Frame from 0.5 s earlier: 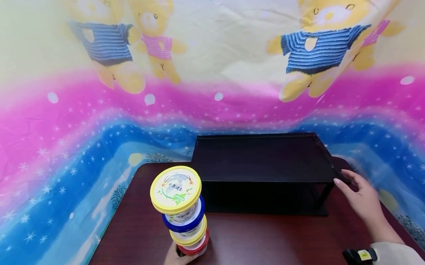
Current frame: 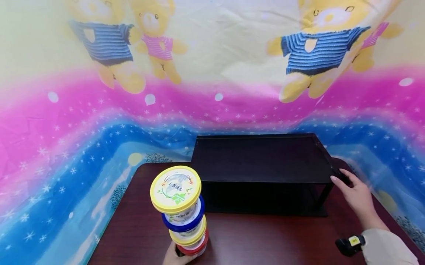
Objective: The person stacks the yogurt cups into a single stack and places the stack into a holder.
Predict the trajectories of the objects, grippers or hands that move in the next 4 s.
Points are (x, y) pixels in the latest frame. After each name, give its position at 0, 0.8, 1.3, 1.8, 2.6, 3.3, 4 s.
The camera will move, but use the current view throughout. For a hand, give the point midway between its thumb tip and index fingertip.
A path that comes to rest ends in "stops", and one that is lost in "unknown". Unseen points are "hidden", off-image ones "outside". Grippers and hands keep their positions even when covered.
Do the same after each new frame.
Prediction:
stack of four yogurt cups: (184, 218) (184, 217) (183, 216) (190, 215) (208, 199) (224, 173) (236, 143)
left hand: (194, 245) (195, 243) (198, 243) (198, 243) (212, 229) (224, 210) (236, 187)

